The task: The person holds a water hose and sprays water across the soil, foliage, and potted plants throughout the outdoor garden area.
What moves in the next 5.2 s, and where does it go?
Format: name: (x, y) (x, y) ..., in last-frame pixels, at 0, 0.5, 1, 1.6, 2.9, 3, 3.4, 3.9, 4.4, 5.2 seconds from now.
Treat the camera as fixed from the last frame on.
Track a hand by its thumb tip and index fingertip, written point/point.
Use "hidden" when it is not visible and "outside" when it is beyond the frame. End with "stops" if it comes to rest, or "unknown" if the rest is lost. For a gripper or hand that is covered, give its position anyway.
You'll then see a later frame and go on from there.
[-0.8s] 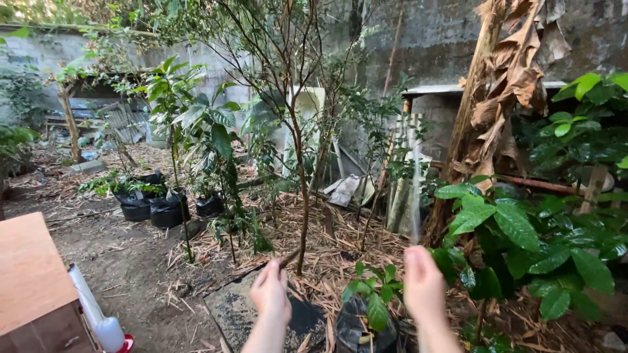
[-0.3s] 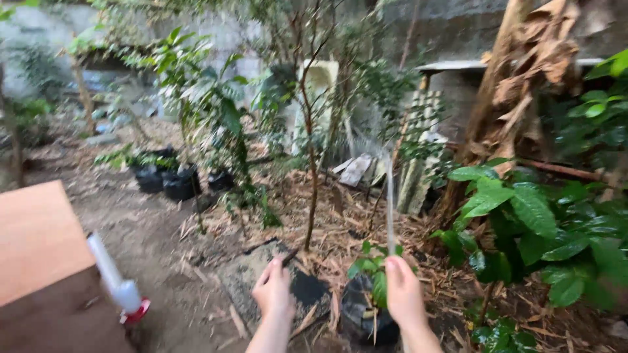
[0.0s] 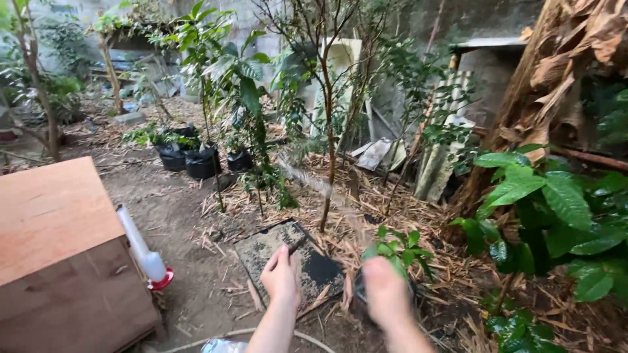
beige garden hose: (375, 261) (350, 277) (337, 283) outside outside outside outside outside outside outside
short dark stick: (294, 246) (298, 258) (300, 258) (305, 255) (392, 244) (401, 244) (458, 250) (505, 265) (523, 294) (533, 294)
left hand: (284, 248)/(286, 246) (284, 262)/(287, 258) (286, 262)/(289, 258) (293, 258)/(297, 255) (374, 243)/(380, 244) (382, 244)/(389, 244) (438, 248)/(445, 248) (484, 263)/(489, 263) (498, 291)/(505, 291) (503, 290)/(510, 291)
right hand: (369, 268)/(365, 267) (350, 286)/(346, 284) (343, 287)/(338, 292) (386, 275)/(381, 270) (504, 294)/(502, 288) (580, 303)/(576, 298) outside outside outside outside

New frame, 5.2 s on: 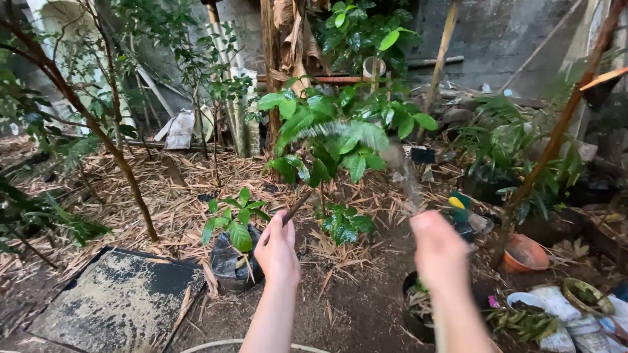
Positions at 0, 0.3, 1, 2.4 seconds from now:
beige garden hose: (437, 319) (397, 322) (310, 288) (115, 188)
short dark stick: (294, 208) (281, 198) (168, 220) outside
left hand: (274, 218)/(281, 214) (259, 213)/(267, 210) (144, 232)/(156, 224) outside
right hand: (412, 224)/(407, 225) (357, 214)/(354, 206) (261, 170)/(257, 166) outside

